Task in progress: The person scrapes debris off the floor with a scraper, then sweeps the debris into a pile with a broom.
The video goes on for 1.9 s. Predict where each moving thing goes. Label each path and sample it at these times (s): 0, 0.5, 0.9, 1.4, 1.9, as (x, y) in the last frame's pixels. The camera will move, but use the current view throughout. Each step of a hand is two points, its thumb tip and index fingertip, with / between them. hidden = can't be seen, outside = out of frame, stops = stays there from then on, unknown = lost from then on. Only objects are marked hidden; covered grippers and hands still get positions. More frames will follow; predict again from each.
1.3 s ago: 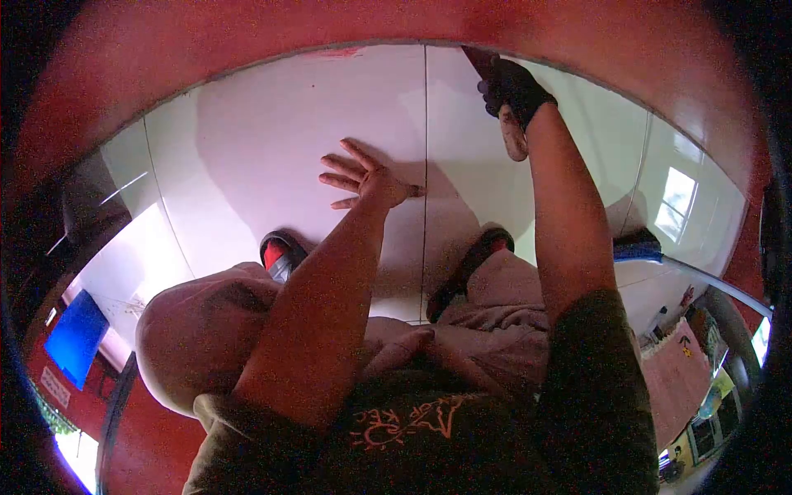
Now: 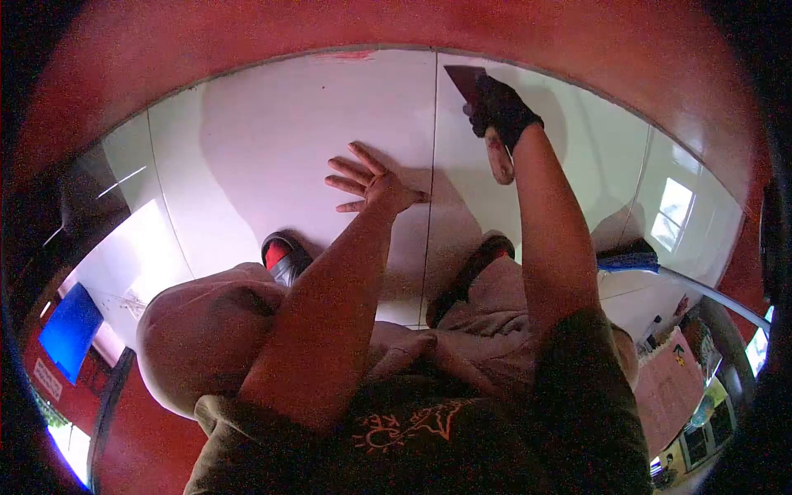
wooden-handled metal scraper: (484, 120) (470, 120) (468, 107) (464, 114) (463, 119)
left hand: (402, 202)/(343, 154) (404, 198)/(347, 154) (421, 193)/(352, 151) stops
right hand: (475, 76)/(466, 89) (460, 70)/(451, 86) (457, 65)/(447, 81) (450, 66)/(442, 84) (447, 69)/(440, 89)

